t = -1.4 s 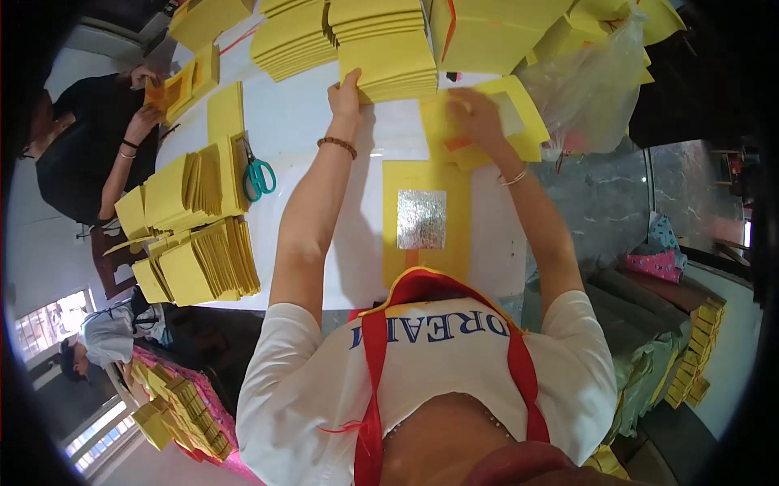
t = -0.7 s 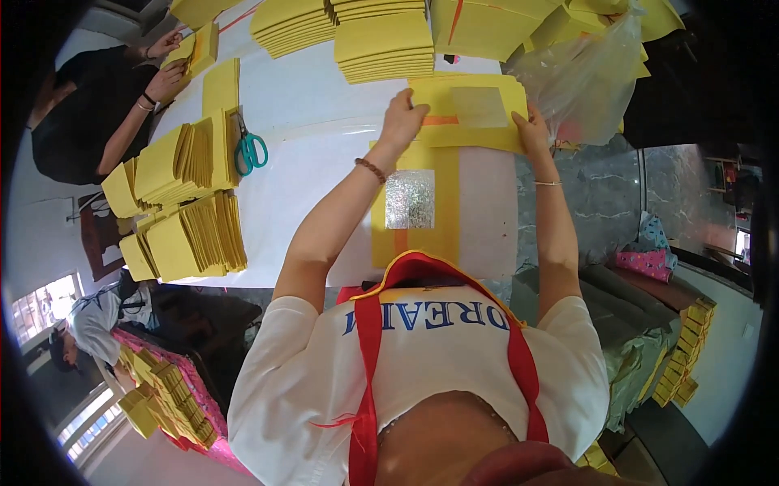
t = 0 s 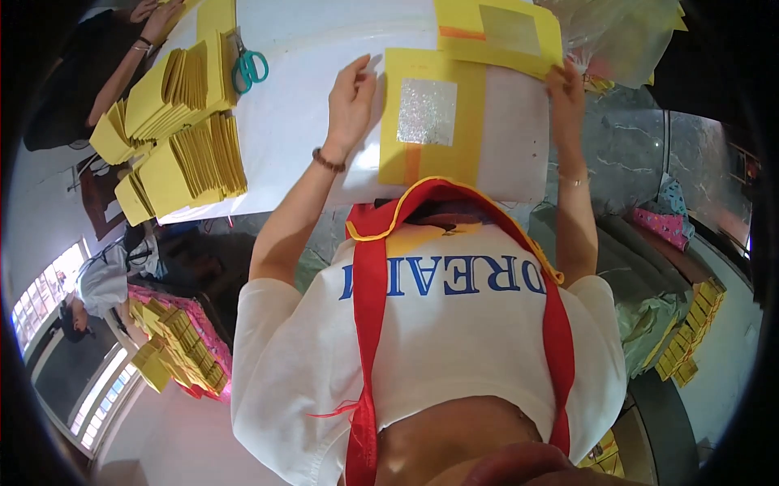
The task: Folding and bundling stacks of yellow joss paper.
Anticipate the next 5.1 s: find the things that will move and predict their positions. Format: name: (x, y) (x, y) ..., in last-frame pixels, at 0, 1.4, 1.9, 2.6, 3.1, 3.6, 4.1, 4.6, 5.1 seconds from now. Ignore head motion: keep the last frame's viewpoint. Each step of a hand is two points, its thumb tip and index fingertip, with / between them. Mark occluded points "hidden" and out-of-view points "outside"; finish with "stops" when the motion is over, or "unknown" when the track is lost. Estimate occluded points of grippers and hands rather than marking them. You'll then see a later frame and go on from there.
left hand: (379, 80)/(378, 61) (389, 143)/(386, 122) (405, 183)/(414, 164) (401, 164)/(402, 157) (399, 159)/(404, 154) (396, 172)/(425, 159) (401, 188)/(422, 170) (396, 153)/(397, 148) (393, 163)/(396, 153)
right hand: (546, 74)/(560, 60) (475, 77)/(476, 62) (463, 130)/(458, 115) (471, 155)/(464, 137) (469, 168)/(462, 136) (465, 159)/(462, 138) (466, 155)/(463, 137) (465, 157)/(468, 133) (466, 150)/(467, 133)

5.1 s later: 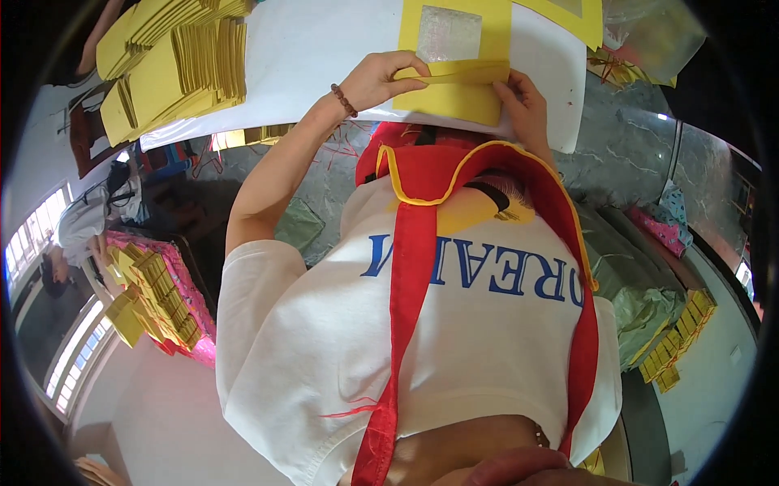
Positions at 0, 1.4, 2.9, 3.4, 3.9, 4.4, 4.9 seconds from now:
thin bunch of yellow joss sheets: (454, 40) (454, 37) (457, 42) (449, 84) (456, 61) (448, 65) (445, 64)
left hand: (418, 83)/(422, 75) (420, 64)/(417, 62) (420, 73)/(421, 46) (396, 97)/(419, 87) (413, 76)/(399, 75) (412, 82)/(397, 61) (406, 77)/(381, 35)
right hand: (498, 84)/(499, 70) (499, 84)/(500, 69) (496, 84)/(498, 73) (496, 99)/(493, 74) (480, 91)/(483, 68) (481, 88)/(482, 70) (479, 85)/(480, 68)

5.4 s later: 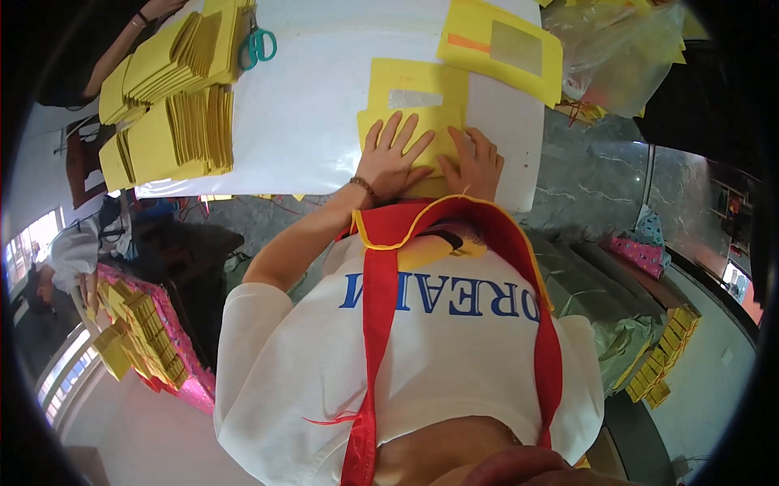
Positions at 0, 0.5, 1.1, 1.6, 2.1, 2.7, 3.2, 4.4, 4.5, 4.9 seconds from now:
yellow joss paper stack with silver foil: (503, 47) (503, 47) (503, 47) (503, 47) (505, 50) (514, 61) (525, 62) (535, 59) (533, 71) (516, 101)
thin bunch of yellow joss sheets: (410, 141) (412, 139) (408, 127) (320, 64) (319, 57) stops
left hand: (426, 169)/(433, 133) (419, 179)/(427, 141) (400, 151)/(418, 120) (323, 86)/(334, 63) (340, 75)/(337, 57) (470, 44)/(437, 9) (479, 49)/(477, 25) (481, 64)/(476, 42) (480, 85)/(479, 65) (521, 123)/(516, 90)
right hand: (440, 159)/(452, 131) (427, 168)/(435, 136) (481, 129)/(473, 109) (527, 129)/(523, 118) (565, 79)/(560, 81) (555, 87)/(558, 73) (561, 112)/(574, 90) (565, 96)/(556, 73) (562, 99)/(555, 81) (536, 110)/(530, 97)

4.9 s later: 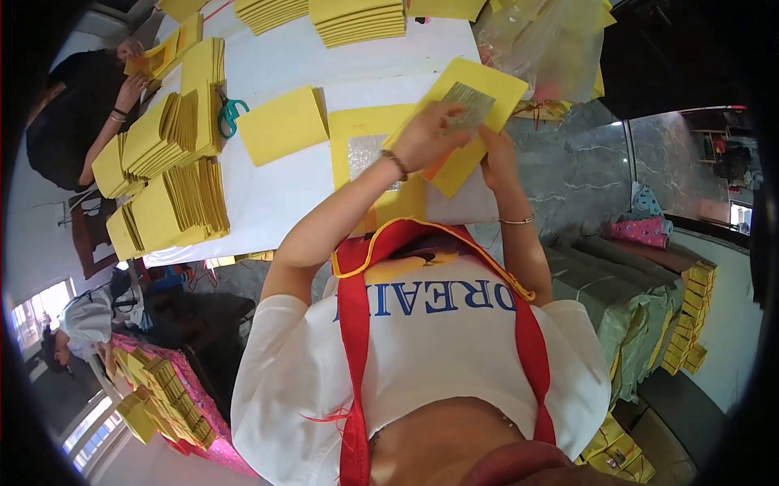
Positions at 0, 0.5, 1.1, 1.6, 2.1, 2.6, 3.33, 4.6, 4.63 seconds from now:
yellow joss paper stack with silver foil: (463, 119) (443, 128) (444, 127) (445, 128) (444, 126) stops
left hand: (469, 138)/(458, 109) (472, 157)/(463, 122) (465, 147)/(468, 115) (466, 155)/(462, 124) (452, 136)/(451, 123) (465, 157)/(461, 129) (447, 141)/(446, 133) stops
right hand: (483, 121)/(477, 112) (509, 128)/(461, 116) (509, 129)/(462, 116) (508, 129)/(462, 116) (507, 127)/(461, 116) stops

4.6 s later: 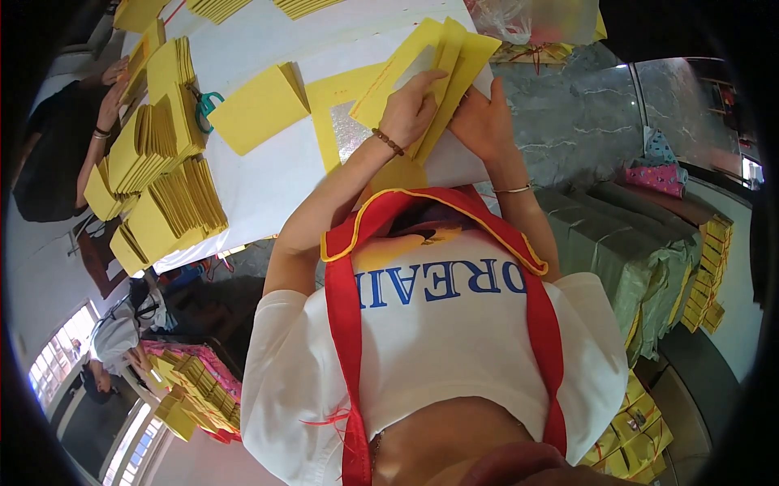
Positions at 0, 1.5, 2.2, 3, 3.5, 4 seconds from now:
yellow joss paper stack with silver foil: (426, 83) (425, 83) (421, 84) (419, 83) (415, 83) (404, 83)
left hand: (436, 98)/(438, 85) (436, 100)/(434, 92) (452, 109)/(442, 85) (444, 103)/(441, 84) (446, 107)/(440, 84) (430, 93)/(430, 88)
right hand: (500, 76)/(445, 69) (496, 75)/(443, 70) (493, 74)/(439, 69) (492, 75)/(438, 71) (491, 75)/(436, 70) (474, 75)/(435, 73)

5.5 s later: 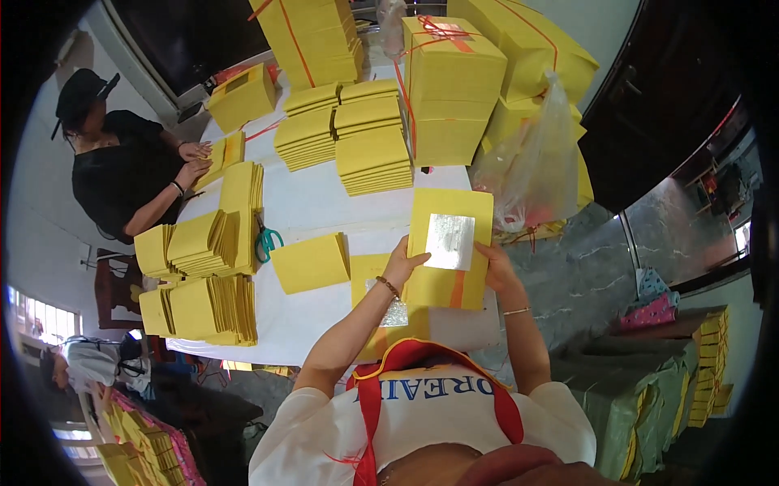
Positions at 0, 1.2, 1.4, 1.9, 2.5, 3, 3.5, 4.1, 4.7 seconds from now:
yellow joss paper stack with silver foil: (449, 248) (453, 227) stops
thin bunch of yellow joss sheets: (389, 309) (389, 309) (378, 311) (388, 305) (379, 327) (380, 314) (377, 312) stops
left hand: (429, 254)/(423, 236) (346, 328)/(339, 311) (359, 332)/(353, 310) (353, 322)/(344, 294) (369, 344)/(374, 331) (368, 333)/(365, 329) (369, 324)/(354, 305) (406, 324)/(403, 295) (398, 334)/(395, 305)
right hand: (477, 243)/(469, 232) (438, 297)/(438, 282) (436, 293)/(436, 281) (431, 296)/(422, 283) (435, 340)/(428, 322) (425, 322)/(426, 306) (420, 316)/(423, 295) (419, 316)/(421, 294) (408, 335)/(411, 306)

